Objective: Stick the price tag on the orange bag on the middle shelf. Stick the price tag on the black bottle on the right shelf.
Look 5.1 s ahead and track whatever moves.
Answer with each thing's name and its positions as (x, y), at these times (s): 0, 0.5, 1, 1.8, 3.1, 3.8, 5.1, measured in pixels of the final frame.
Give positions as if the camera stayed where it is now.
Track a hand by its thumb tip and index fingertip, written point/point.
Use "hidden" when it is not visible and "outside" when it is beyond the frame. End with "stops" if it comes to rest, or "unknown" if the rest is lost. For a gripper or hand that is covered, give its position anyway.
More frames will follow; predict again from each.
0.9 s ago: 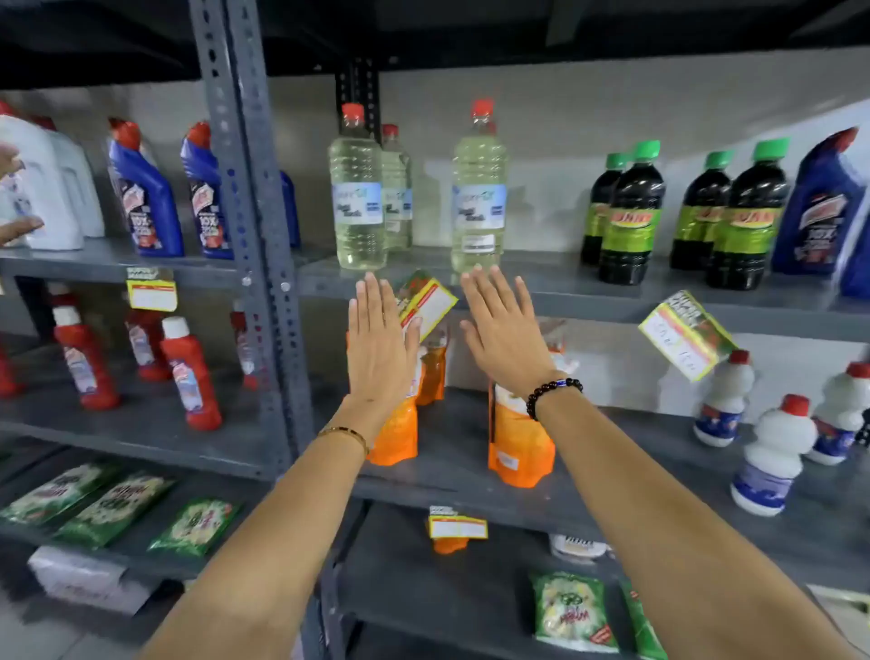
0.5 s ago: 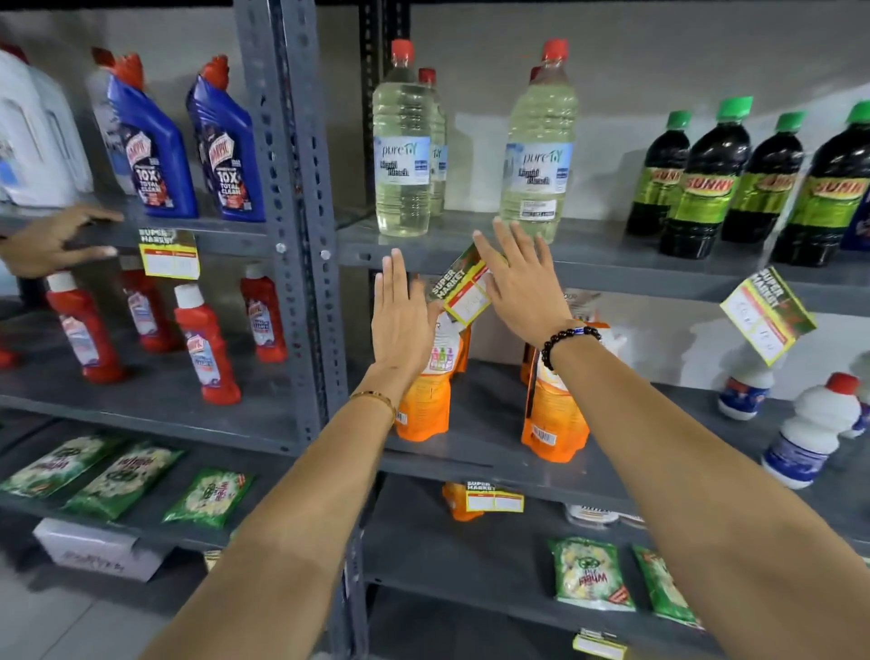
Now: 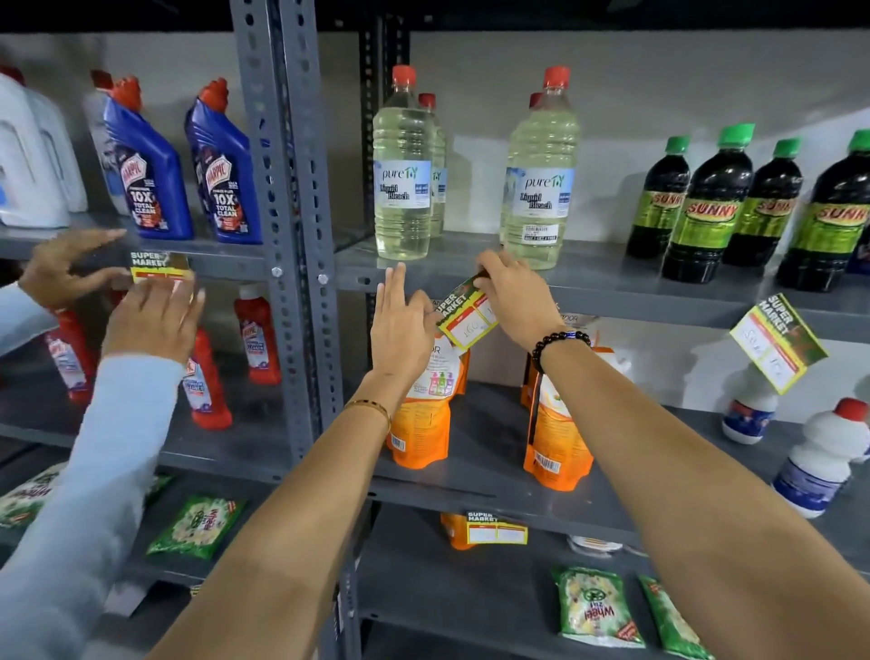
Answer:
yellow supermarket price tag: (465, 316) (451, 322) (453, 304) stops
yellow supermarket price tag: (778, 342) (778, 342) (778, 342) (778, 342) (778, 342) (786, 350) (818, 345)
left hand: (433, 309)/(424, 314) (417, 302)/(411, 306) (423, 275)/(416, 280) (424, 273)/(416, 270) (605, 313)/(585, 276) (773, 307)/(774, 291) (781, 313)/(771, 316)
right hand: (481, 276)/(483, 268) (480, 303)/(483, 307) (484, 287)/(487, 291) (485, 284)/(485, 286) (685, 300)/(694, 265) (834, 365)/(829, 355) (856, 324)/(869, 331)

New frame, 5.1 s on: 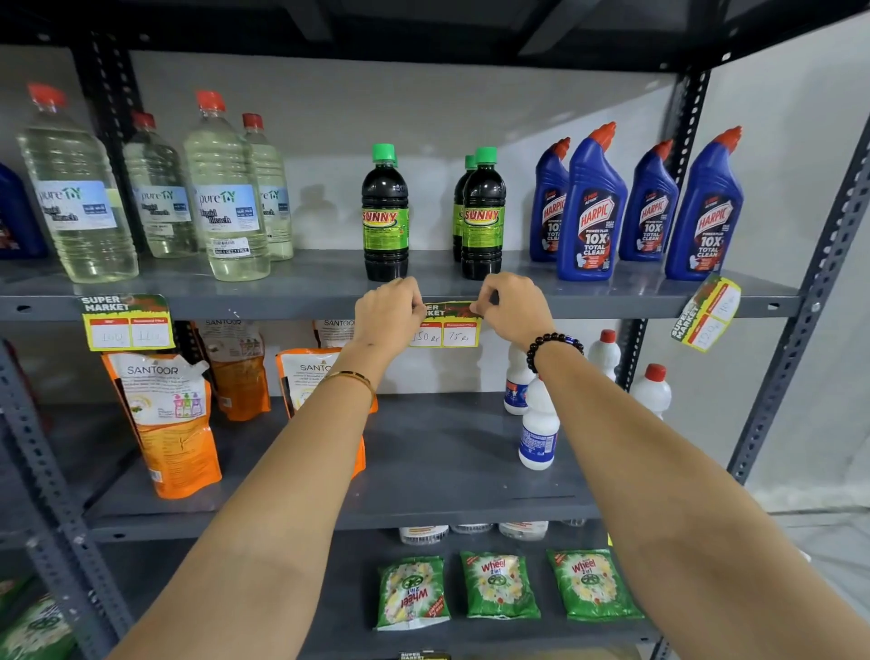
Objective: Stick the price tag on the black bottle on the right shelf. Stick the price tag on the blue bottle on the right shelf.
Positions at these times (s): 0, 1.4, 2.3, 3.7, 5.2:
yellow supermarket price tag: (707, 312) (707, 312) (705, 317) (684, 321) (677, 323)
left hand: (419, 301)/(414, 305) (433, 298)/(421, 288) (686, 327)/(661, 319) (661, 297)/(650, 294) (673, 293)/(647, 286)
right hand: (474, 304)/(483, 309) (471, 304)/(484, 282) (732, 295)/(718, 259) (710, 304)/(716, 303) (692, 296)/(701, 283)

